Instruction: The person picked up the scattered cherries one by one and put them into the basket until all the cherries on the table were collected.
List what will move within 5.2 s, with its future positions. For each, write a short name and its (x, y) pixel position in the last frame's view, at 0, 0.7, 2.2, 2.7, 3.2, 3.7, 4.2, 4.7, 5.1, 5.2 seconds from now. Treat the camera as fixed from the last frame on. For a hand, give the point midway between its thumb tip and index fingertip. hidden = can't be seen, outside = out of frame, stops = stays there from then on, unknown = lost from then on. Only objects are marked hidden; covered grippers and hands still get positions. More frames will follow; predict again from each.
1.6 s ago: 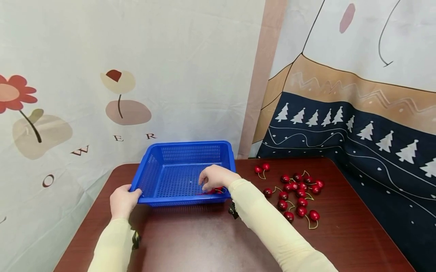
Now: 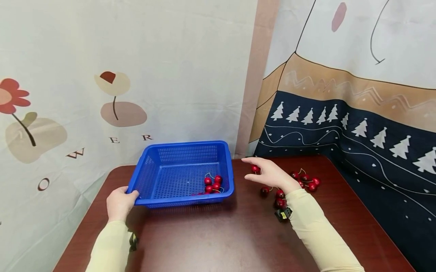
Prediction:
pair of red cherries: (272, 193) (272, 193) (272, 193) (271, 191) (270, 191) (269, 181) (247, 167) (221, 167) (211, 178) (211, 179)
right hand: (238, 169) (253, 172) (265, 186) (266, 189) (265, 186) (263, 178) (243, 165) (216, 165) (207, 174) (207, 177)

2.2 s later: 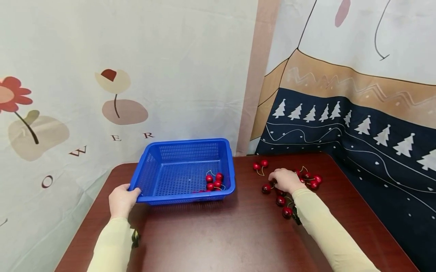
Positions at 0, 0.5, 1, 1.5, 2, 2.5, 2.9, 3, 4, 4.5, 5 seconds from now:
pair of red cherries: (273, 189) (273, 189) (272, 189) (270, 179) (249, 165) (222, 165) (212, 176) (212, 177) (207, 187) stops
right hand: (267, 184) (267, 187) (267, 184) (265, 176) (244, 163) (217, 163) (208, 172) (208, 175) (206, 186) (204, 185) (213, 181)

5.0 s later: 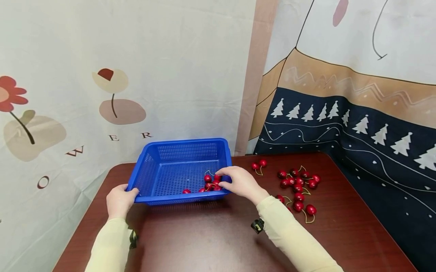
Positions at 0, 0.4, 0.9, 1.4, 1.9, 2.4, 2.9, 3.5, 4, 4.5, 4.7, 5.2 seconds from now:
pair of red cherries: (259, 165) (259, 165) (259, 165) (259, 165) (258, 164) (258, 164) (258, 165) (258, 164) (258, 165) (256, 169) (256, 168) (253, 156)
right hand: (212, 180) (230, 174) (246, 167) (252, 165) (254, 172) (255, 175) (255, 176) (256, 173) (256, 174) (254, 178) (255, 177) (255, 164)

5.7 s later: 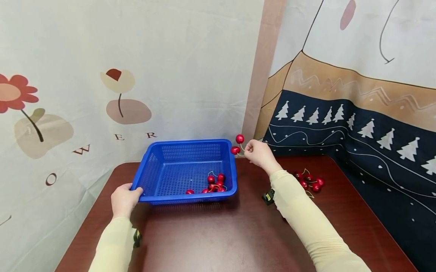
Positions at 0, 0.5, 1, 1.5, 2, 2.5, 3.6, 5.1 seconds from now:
pair of red cherries: (238, 145) (211, 152) (204, 169) (204, 179) (204, 185) stops
right hand: (242, 153) (216, 160) (209, 173) (207, 181) (203, 182) (205, 171) (267, 176) (286, 201)

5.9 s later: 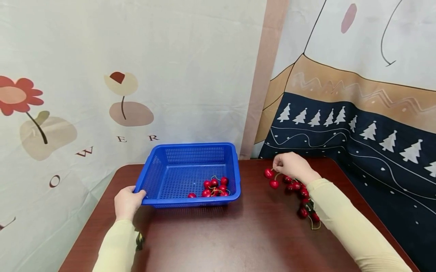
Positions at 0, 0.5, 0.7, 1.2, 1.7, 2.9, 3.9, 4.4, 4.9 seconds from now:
pair of red cherries: (272, 179) (241, 161) (232, 159) (221, 161) (218, 166) (219, 173) stops
right hand: (270, 169) (239, 151) (230, 149) (222, 154) (222, 160) (219, 162) (268, 168) (294, 188) (307, 214)

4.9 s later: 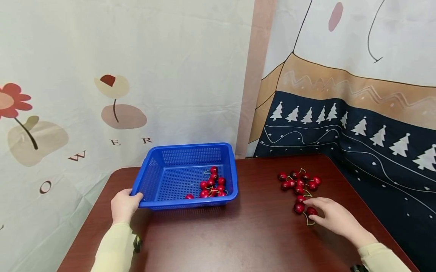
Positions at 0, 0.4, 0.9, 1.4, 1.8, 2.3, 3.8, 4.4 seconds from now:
pair of red cherries: (305, 211) (305, 211) (305, 211) (305, 211) (305, 210) (304, 212) (219, 163) (195, 174)
right hand: (301, 211) (303, 224) (300, 228) (302, 228) (303, 228) (300, 224) (218, 168) (193, 176)

